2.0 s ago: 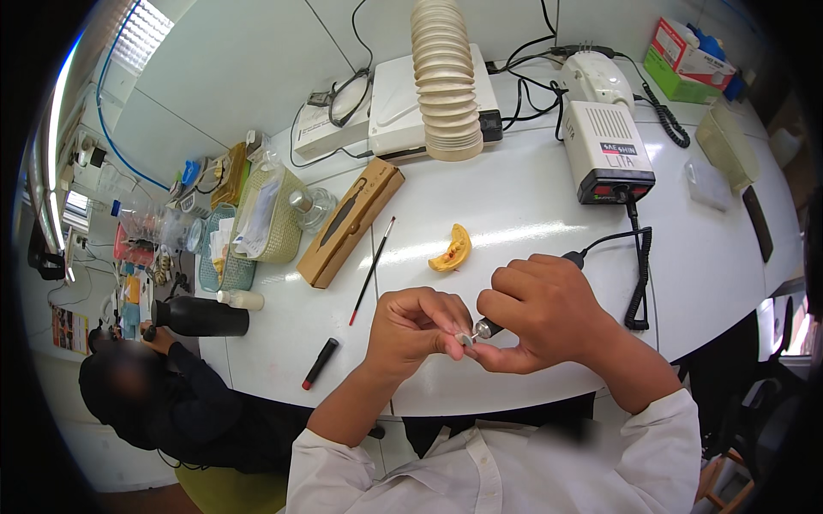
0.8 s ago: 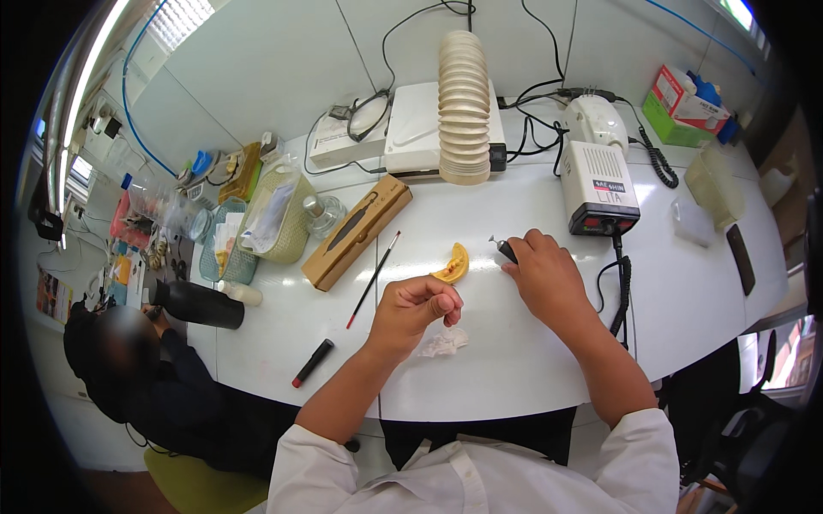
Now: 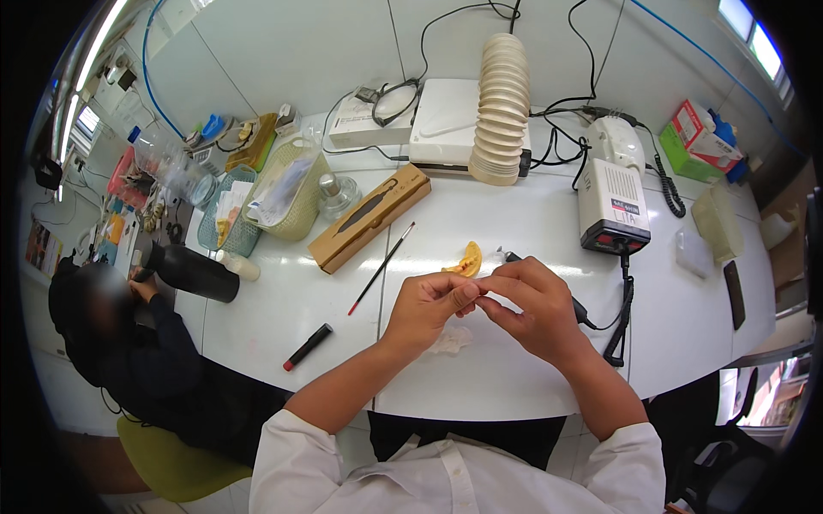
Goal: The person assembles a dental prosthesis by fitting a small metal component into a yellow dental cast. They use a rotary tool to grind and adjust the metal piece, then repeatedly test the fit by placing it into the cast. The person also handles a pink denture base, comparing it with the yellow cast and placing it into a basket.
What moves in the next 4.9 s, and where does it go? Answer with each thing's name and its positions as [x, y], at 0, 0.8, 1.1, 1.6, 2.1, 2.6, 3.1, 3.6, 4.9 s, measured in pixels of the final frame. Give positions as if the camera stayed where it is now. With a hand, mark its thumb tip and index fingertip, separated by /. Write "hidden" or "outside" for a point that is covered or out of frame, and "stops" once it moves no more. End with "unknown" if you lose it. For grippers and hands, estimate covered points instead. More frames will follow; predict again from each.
small dental crown: [478, 297] [485, 293] [494, 301] [506, 291] [506, 286] [496, 300] [482, 307] [493, 309] [478, 316]
yellow dental arch cast: [468, 261] [468, 261] [468, 261] [468, 261] [454, 254] [452, 302] [465, 313] [469, 311] [465, 318]
left hand: [472, 285]/[483, 291] [482, 296]/[481, 296] [475, 290]/[475, 289] [462, 298]/[450, 255] [455, 272]/[445, 257] [424, 287]/[449, 271] [446, 295]/[477, 283] [464, 324]/[498, 275] [450, 331]/[495, 298]
right hand: [487, 302]/[481, 283] [488, 301]/[483, 288] [490, 312]/[493, 298] [504, 296]/[516, 287] [509, 293]/[512, 281] [496, 313]/[499, 294] [484, 322]/[484, 303] [490, 324]/[494, 302] [486, 332]/[487, 311]

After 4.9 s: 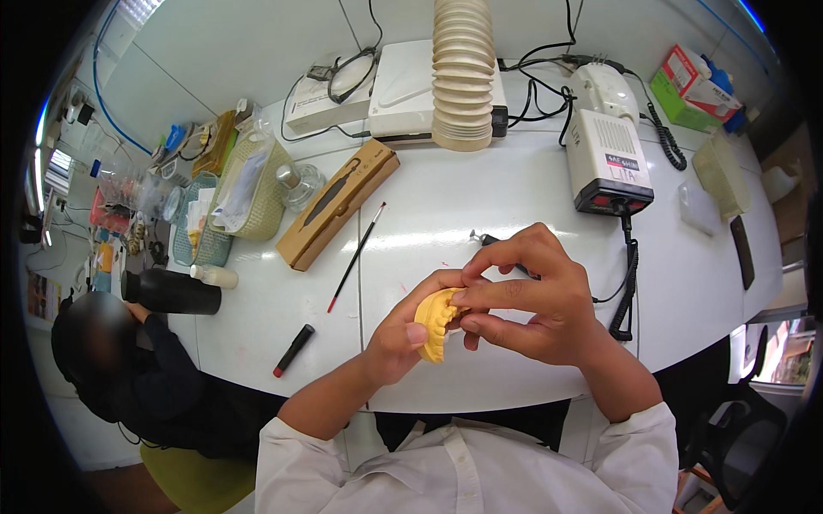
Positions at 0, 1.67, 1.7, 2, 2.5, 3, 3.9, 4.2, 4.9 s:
small dental crown: [458, 308] hidden hidden [446, 307] [438, 272] [424, 274] hidden hidden hidden
yellow dental arch cast: [436, 321] [460, 351] [459, 348] [454, 314] [437, 291] [424, 292] [459, 281] [449, 269] [500, 345]
pale green plastic basket: [721, 175] [721, 175] [721, 175] [721, 175] [721, 175] [721, 175] [722, 176] [745, 184] [696, 303]
folded white paper slip: hidden hidden hidden hidden hidden hidden [724, 178] [747, 187] [693, 307]
left hand: [424, 332]/[479, 282] [453, 384]/[471, 320] [455, 382]/[469, 317] [472, 333]/[443, 281] [418, 318]/[446, 234] [348, 278]/[455, 251] [424, 262]/[446, 224] [404, 256]/[431, 216] [440, 348]/[478, 311]
right hand: [471, 325]/[467, 304] [474, 334]/[466, 322] [475, 331]/[467, 317] [481, 318]/[473, 286] [473, 340]/[466, 269] [466, 356]/[458, 271] [727, 213]/[733, 201] [742, 226]/[749, 220] [694, 362]/[702, 354]

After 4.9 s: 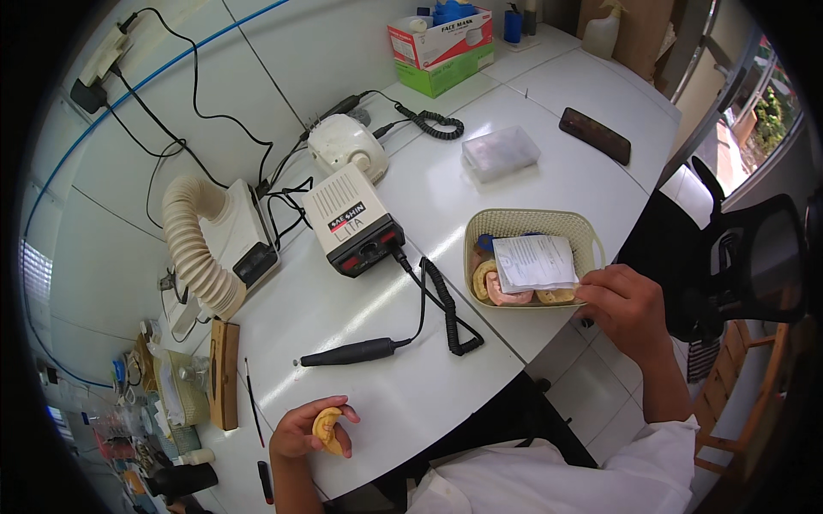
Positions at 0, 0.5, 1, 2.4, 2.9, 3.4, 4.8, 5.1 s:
yellow dental arch cast: [328, 429] [326, 429] [321, 429] [328, 425] [329, 422] [328, 422] [329, 410] [330, 405]
folded white paper slip: [535, 262] [519, 253] [522, 226] stops
pink dental cast: [508, 292] [508, 292] [508, 292] [508, 292] [508, 292] [509, 291] [562, 229] [565, 221]
round cream labelled dental cast: [556, 294] [556, 294] [556, 294] [569, 269] [560, 291] hidden [540, 288] [540, 288]
left hand: [317, 442]/[340, 399] [315, 441]/[341, 402] [310, 441]/[336, 402] [322, 440]/[344, 398] [322, 435]/[344, 395] [323, 436]/[346, 396] [328, 426]/[333, 377] [341, 433]/[332, 368]
right hand: [588, 302]/[589, 291] [557, 270]/[536, 252] [559, 233]/[541, 212] [582, 278]/[590, 274] [577, 283]/[567, 276] [539, 296]/[534, 289] [582, 212]/[559, 206] [551, 258]/[558, 188]

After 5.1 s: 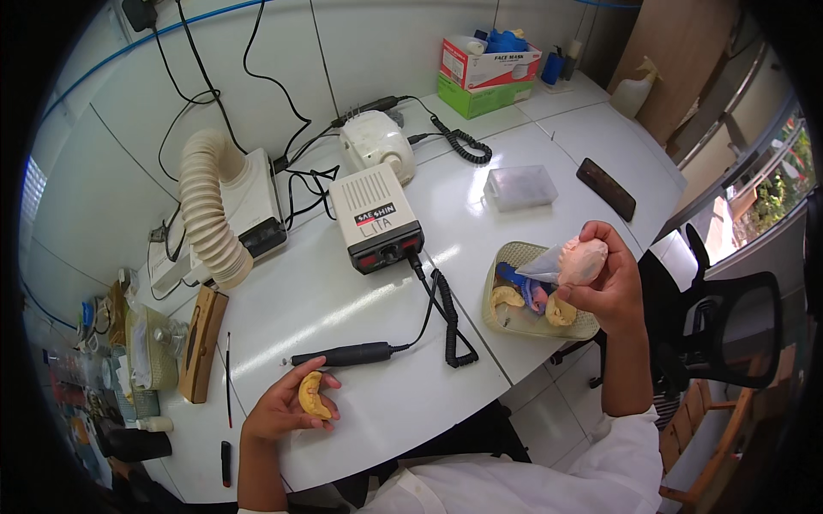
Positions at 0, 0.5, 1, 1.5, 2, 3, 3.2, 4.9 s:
yellow dental arch cast: [312, 396] [314, 395] [312, 386] [326, 392] [339, 375] [316, 384] [311, 384] [343, 343]
pink dental cast: [581, 262] [605, 290] [562, 283] [596, 276] [586, 239] [603, 269] [624, 279] hidden
left hand: [321, 427]/[320, 359] [323, 426]/[322, 359] [330, 416]/[322, 360] [343, 418]/[340, 361] [350, 407]/[342, 347] [333, 413]/[330, 358] [327, 414]/[325, 361] [354, 378]/[354, 325]
right hand: [563, 292]/[577, 232] [643, 299]/[575, 265] [546, 315]/[555, 269] [591, 295]/[603, 243] [592, 240]/[595, 205] [628, 282]/[609, 227] [651, 288]/[628, 241] [593, 240]/[555, 224]

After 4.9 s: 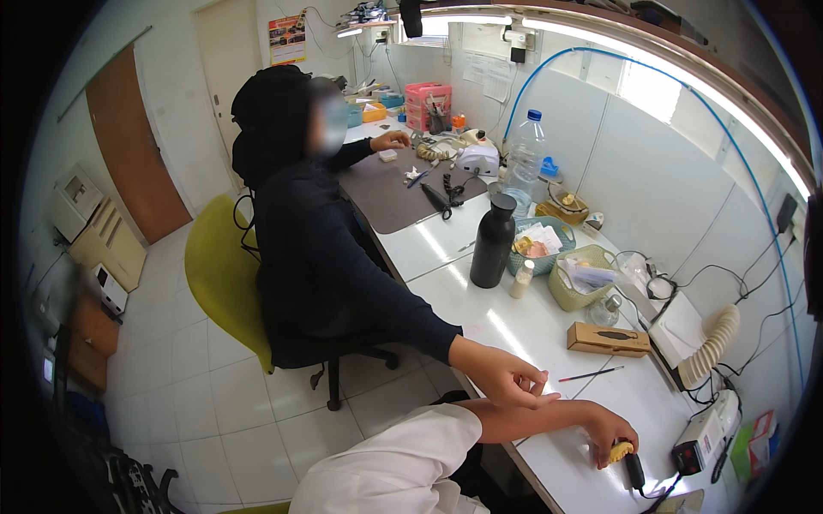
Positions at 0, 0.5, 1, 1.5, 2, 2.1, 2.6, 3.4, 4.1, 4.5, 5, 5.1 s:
yellow dental arch cast: [620, 451] [626, 432] [641, 415] [636, 425] [639, 432] [638, 432] [634, 437] [630, 423] [619, 407] [621, 410] [623, 414] [625, 418]
pink dental cast: hidden [716, 451] [685, 451] [653, 446] [644, 447] [646, 446] [642, 449] [644, 433] stops
left hand: [598, 467]/[629, 454] [606, 453]/[639, 435] [630, 443]/[657, 405] [643, 427]/[651, 416] [643, 436]/[651, 425] [644, 435]/[647, 428] [641, 442]/[646, 433] [635, 435]/[639, 402] [624, 423]/[626, 380] [627, 429]/[625, 384] [628, 434]/[627, 389] [629, 436]/[630, 391]

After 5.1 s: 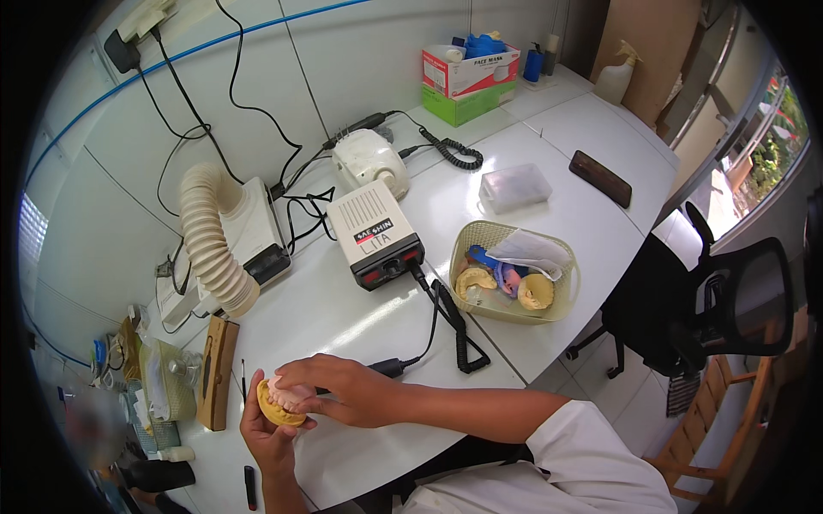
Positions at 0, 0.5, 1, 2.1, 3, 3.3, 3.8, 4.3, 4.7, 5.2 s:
yellow dental arch cast: [279, 406] [294, 362] [304, 361] [267, 370] [271, 372] [279, 372] [280, 372] [280, 372] [279, 378] [272, 368]
pink dental cast: [292, 393] [341, 326] [455, 228] [540, 243] [549, 231] [551, 227] [567, 227] [587, 226] hidden hidden
round cream labelled dental cast: [535, 292] hidden hidden hidden [523, 268] [517, 248] [533, 206] [566, 187] [515, 206] [507, 248]
left hand: [291, 429]/[260, 372] [315, 383]/[278, 335] [328, 382]/[283, 331] [292, 379]/[252, 347] [295, 384]/[257, 349] [302, 385]/[265, 349] [303, 386]/[265, 348] [304, 386]/[265, 348] [302, 388]/[262, 355] [298, 378]/[251, 351]
right hand: [307, 408]/[282, 381] [344, 345]/[338, 294] [447, 243]/[488, 193] [556, 213]/[522, 202] [538, 277]/[536, 266] [541, 247]/[534, 240] [573, 206]/[550, 193] [611, 196]/[569, 170] [559, 212]/[540, 197] [530, 251]/[529, 237]

